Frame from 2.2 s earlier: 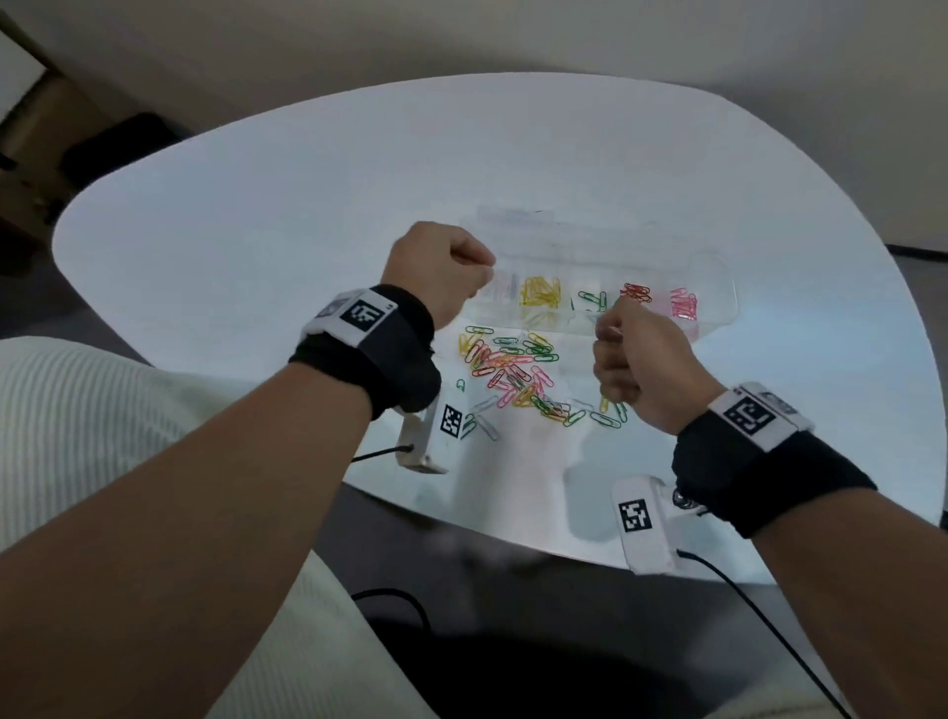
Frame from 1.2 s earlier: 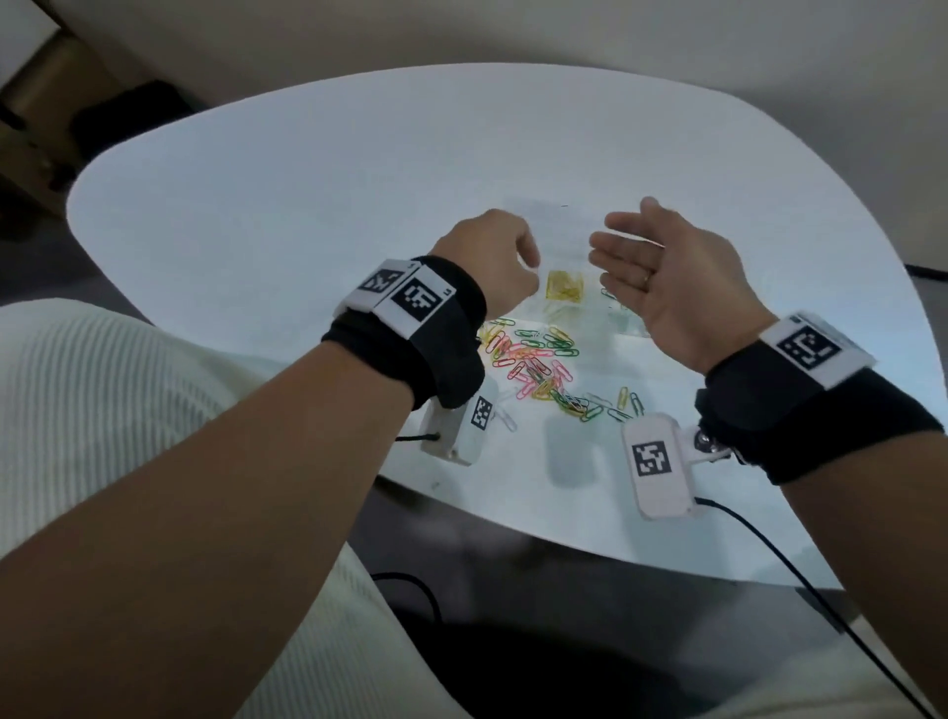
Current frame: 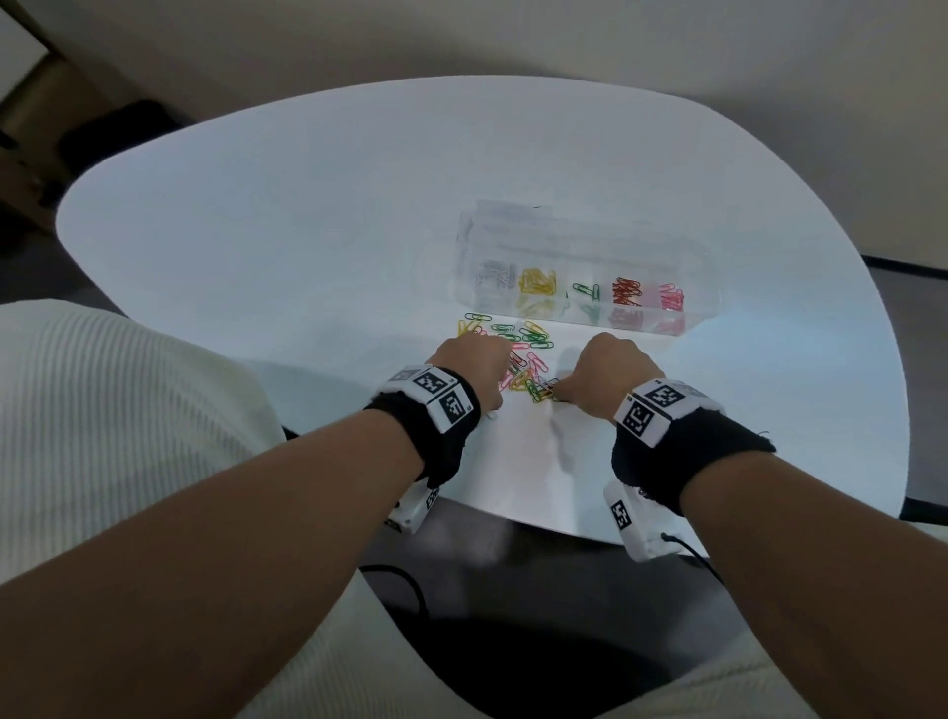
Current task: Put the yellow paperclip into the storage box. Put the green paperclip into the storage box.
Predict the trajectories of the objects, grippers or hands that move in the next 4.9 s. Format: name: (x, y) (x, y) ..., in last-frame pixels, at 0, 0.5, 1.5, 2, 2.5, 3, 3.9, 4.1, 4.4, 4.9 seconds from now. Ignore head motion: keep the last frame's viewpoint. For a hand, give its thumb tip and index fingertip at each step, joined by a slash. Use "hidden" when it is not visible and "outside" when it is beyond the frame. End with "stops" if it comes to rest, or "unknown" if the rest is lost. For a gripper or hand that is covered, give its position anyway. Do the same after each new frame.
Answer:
left hand: (491, 392)/(497, 373) (503, 356)/(522, 342) (501, 417)/(497, 402) (544, 317)/(534, 350) (465, 222)/(468, 221) (518, 231)/(518, 243) (582, 395)/(573, 388) (569, 394)/(573, 388) (564, 381)/(573, 376) (549, 378)/(560, 370)
right hand: (550, 390)/(583, 382) (584, 367)/(584, 382) (563, 378)/(580, 385) (576, 301)/(592, 318) (517, 209)/(508, 228) (575, 216)/(568, 227) (623, 380)/(622, 397) (613, 387)/(620, 396) (622, 389)/(636, 398) (635, 385)/(615, 405)

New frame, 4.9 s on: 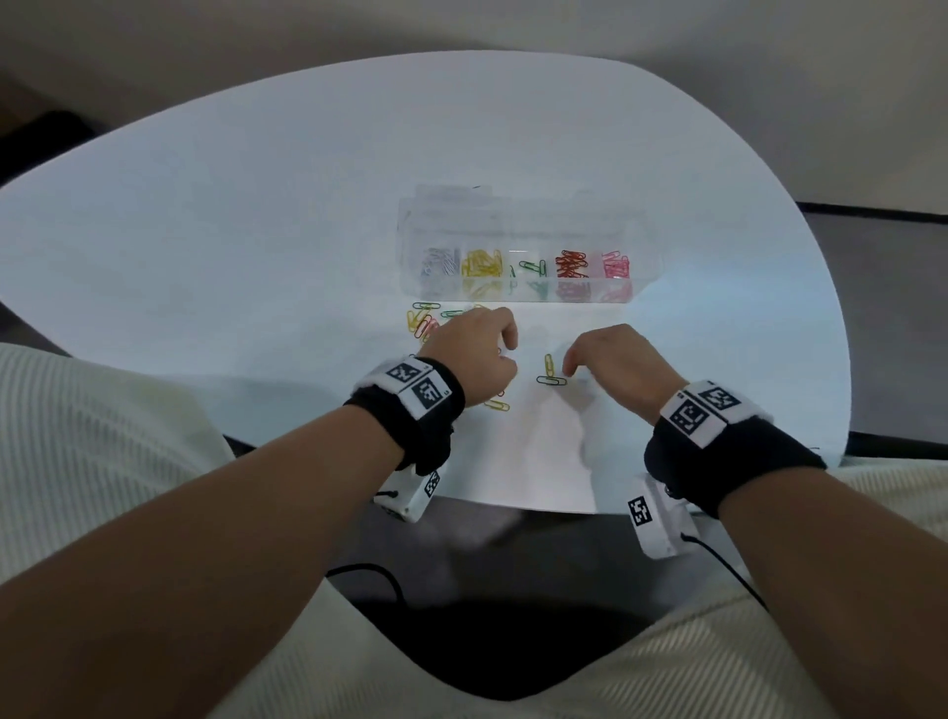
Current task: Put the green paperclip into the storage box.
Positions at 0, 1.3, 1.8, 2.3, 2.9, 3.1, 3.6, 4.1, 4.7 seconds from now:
green paperclip: (551, 381) (581, 264) hidden hidden hidden hidden hidden hidden hidden
green paperclip: hidden hidden hidden (481, 317) (526, 339) (544, 337) (551, 356) (545, 352) hidden
left hand: (499, 359)/(509, 350) (508, 253)/(535, 263) (539, 231)/(562, 237) (431, 261)/(443, 276) (461, 320)/(467, 316) (460, 324)/(465, 332) (453, 329)/(464, 313) (468, 348)/(468, 340) (449, 317)/(453, 310)
right hand: (582, 356)/(565, 378) (554, 224)/(548, 237) (602, 202)/(589, 207) (494, 320)/(476, 304) (535, 341)/(528, 343) (555, 340)/(546, 341) (564, 353)/(541, 349) (531, 316)/(529, 345) (500, 336)/(531, 365)

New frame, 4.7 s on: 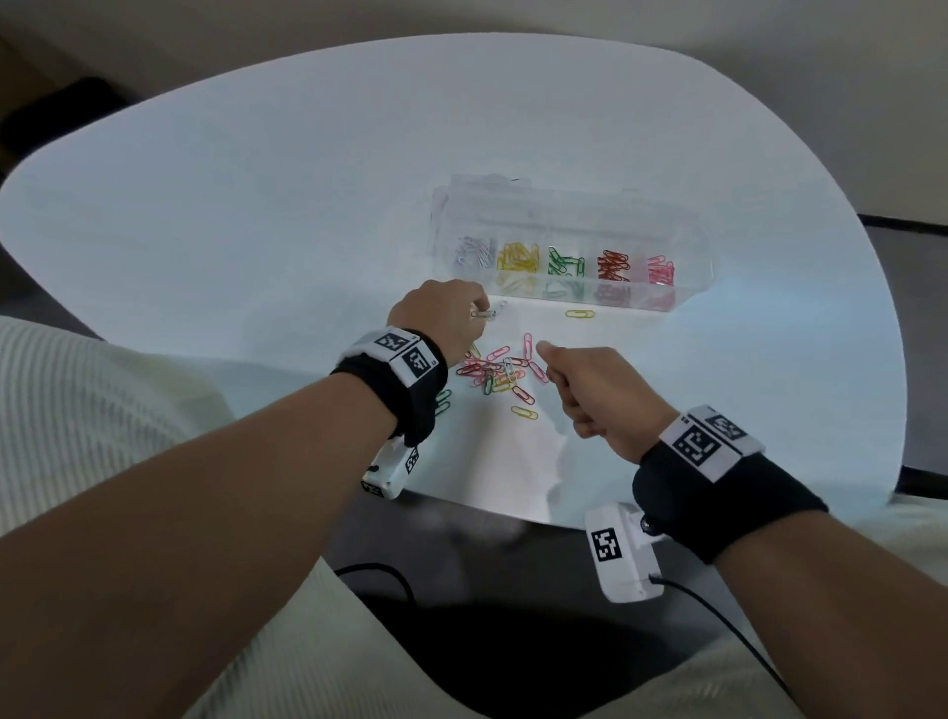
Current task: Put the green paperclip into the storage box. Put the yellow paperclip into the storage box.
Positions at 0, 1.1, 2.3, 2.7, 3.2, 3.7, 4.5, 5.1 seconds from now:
left hand: (481, 316)/(485, 308) (497, 333)/(470, 342) (598, 231)/(603, 239) (593, 360)/(594, 346) (592, 395)/(603, 375) (587, 418)/(602, 397) (417, 299)/(414, 306) (451, 324)/(436, 325)
right hand: (537, 341)/(569, 376) (589, 287)/(604, 312) (619, 309)/(585, 313) (615, 343)/(594, 344) (633, 373)/(638, 367) (646, 372)/(631, 383) (522, 410)/(524, 403) (552, 380)/(561, 403)

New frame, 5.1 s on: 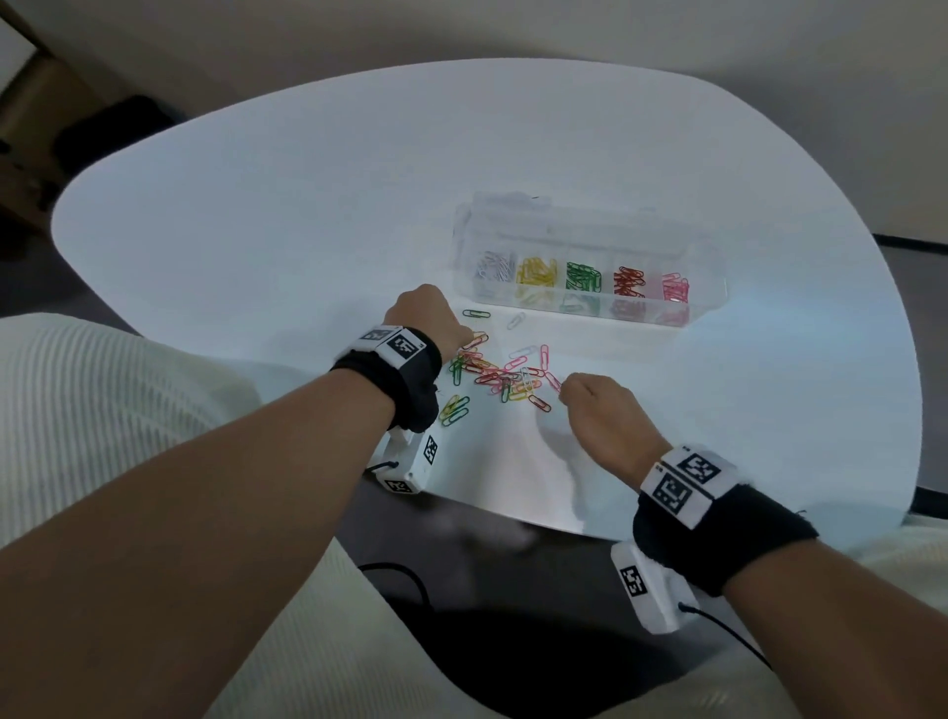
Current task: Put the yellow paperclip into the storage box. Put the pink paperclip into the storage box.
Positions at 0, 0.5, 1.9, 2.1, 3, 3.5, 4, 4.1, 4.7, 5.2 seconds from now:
left hand: (471, 333)/(457, 334) (449, 321)/(450, 319) (456, 405)/(445, 393) (464, 413)/(449, 397) (493, 338)/(489, 317) (474, 269)/(493, 256) (540, 231)/(550, 227) (553, 239)/(560, 236) (547, 390)/(553, 395) (540, 364)/(544, 365)
right hand: (568, 389)/(576, 411) (501, 320)/(487, 333) (559, 382)/(589, 371) (570, 387)/(594, 369) (572, 364)/(600, 367) (571, 241)/(563, 244) (621, 183)/(601, 218) (645, 198)/(624, 219) (555, 385)/(548, 380) (585, 395)/(587, 388)

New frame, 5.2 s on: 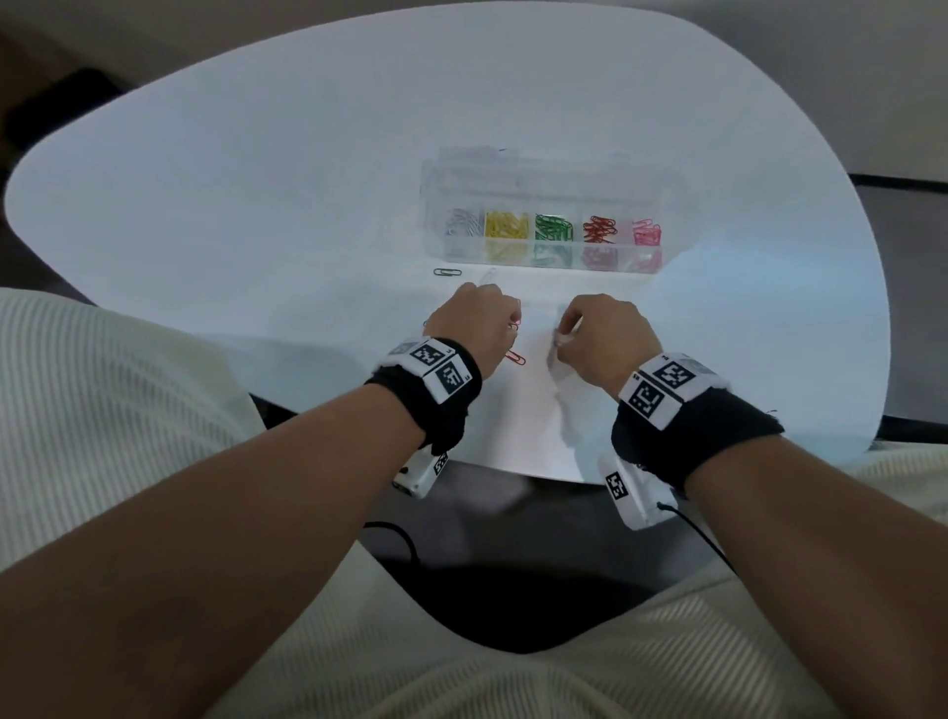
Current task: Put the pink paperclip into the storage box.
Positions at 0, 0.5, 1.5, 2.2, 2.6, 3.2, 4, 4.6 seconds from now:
left hand: (511, 319)/(516, 320) (511, 322)/(521, 315) (471, 351)/(459, 336) (454, 311)/(439, 323) (424, 259)/(435, 270) (561, 220)/(540, 234) (660, 153)/(646, 184) (501, 287)/(509, 286)
right hand: (557, 347)/(559, 340) (514, 364)/(517, 361) (504, 320)/(484, 332) (469, 315)/(477, 307) (481, 329)/(512, 324) (630, 237)/(644, 235) (699, 135)/(687, 152) (552, 339)/(560, 324)

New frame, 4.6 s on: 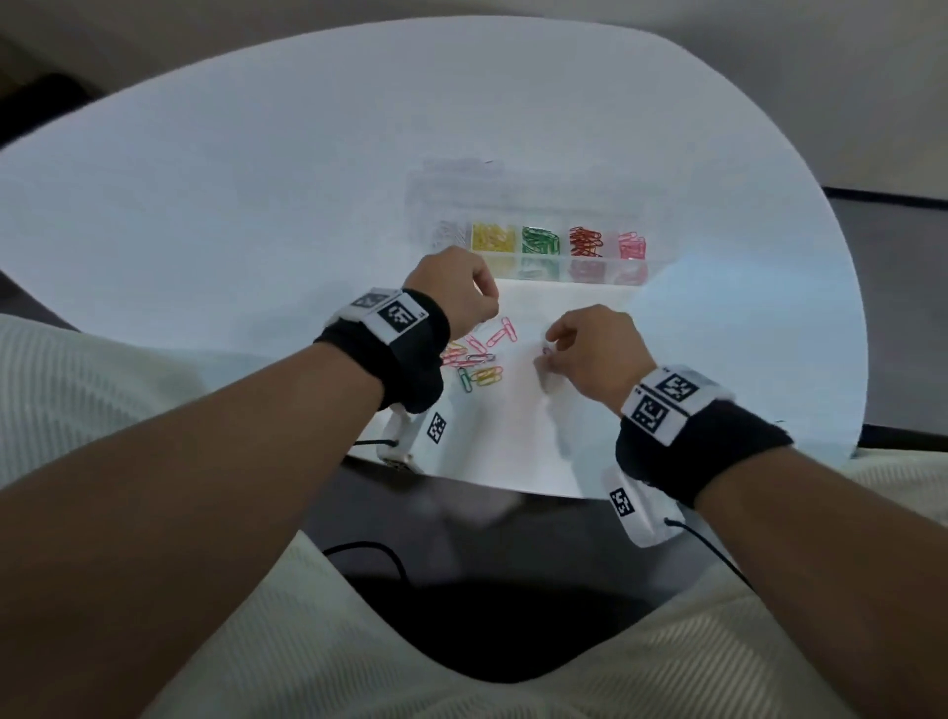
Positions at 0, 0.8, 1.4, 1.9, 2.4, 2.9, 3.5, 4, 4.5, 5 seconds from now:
pink paperclip: (508, 329) (508, 329) (506, 330) (532, 347) (564, 368) hidden hidden hidden hidden hidden
left hand: (491, 302)/(499, 300) (490, 327)/(505, 327) (460, 322)/(470, 321) (463, 334)/(468, 336) (463, 338)/(473, 327) (459, 313)/(460, 323) (441, 286)/(421, 309) (438, 304)/(447, 307) (459, 339)/(461, 347) (467, 328)/(461, 328)
right hand: (542, 353)/(549, 338) (554, 333)/(545, 337) (514, 329)/(516, 330) (534, 333)/(543, 341) (550, 345)/(559, 340) (532, 365)/(518, 353) (470, 361)/(479, 346) (557, 325)/(567, 326) (550, 328)/(585, 321) (611, 302)/(665, 297)

